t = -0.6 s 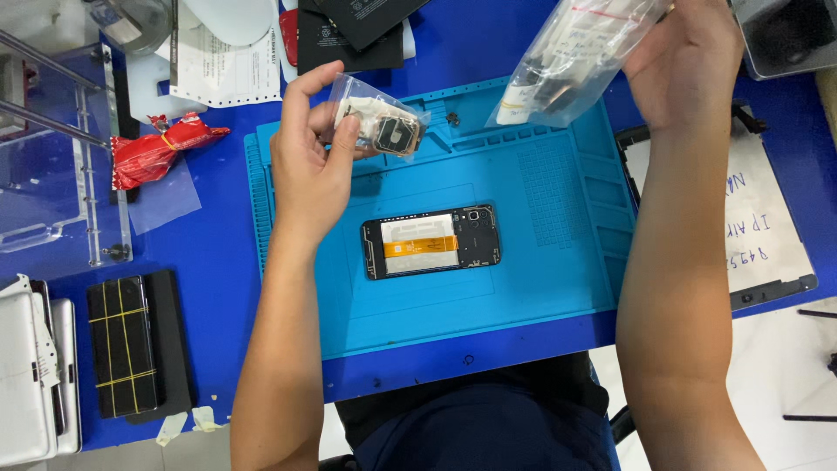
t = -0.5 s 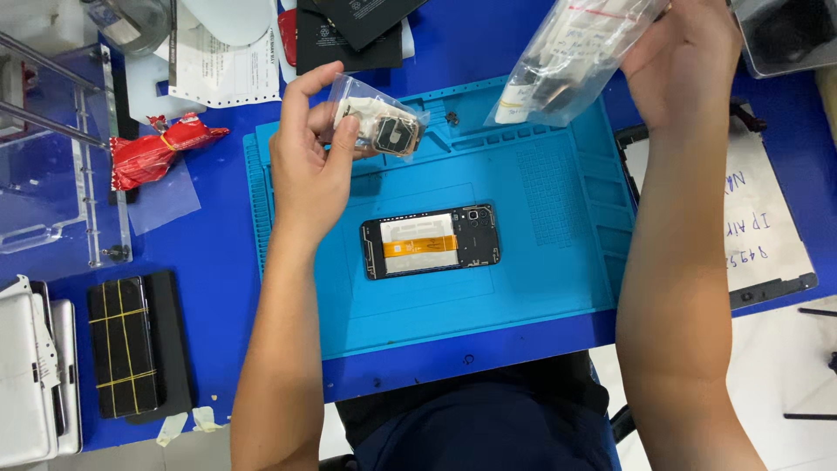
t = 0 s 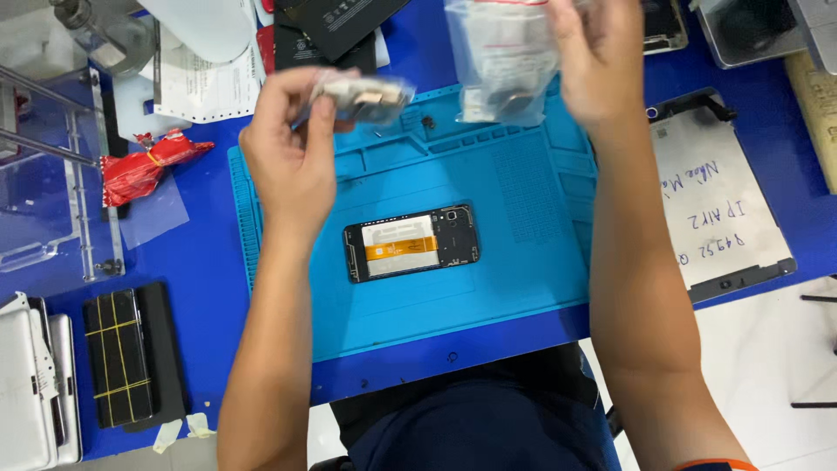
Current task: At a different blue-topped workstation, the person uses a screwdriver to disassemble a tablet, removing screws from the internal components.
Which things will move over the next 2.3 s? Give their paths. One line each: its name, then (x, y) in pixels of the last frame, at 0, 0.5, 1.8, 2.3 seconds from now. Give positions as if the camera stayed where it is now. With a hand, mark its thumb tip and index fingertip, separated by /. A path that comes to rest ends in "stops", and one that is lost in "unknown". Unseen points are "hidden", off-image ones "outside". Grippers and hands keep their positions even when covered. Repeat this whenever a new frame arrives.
small clear bag of phone parts: (362, 96) (501, 3) hidden hidden
large clear zip bag with red seal: (504, 59) (512, 56) (349, 62) (356, 69)
left hand: (327, 98)/(335, 85) (495, 11)/(497, 12) (281, 89)/(293, 96) (289, 127)/(300, 142)
right hand: (558, 1)/outside (536, 18)/(525, 35) (422, 133)/(419, 125) (422, 141)/(404, 116)

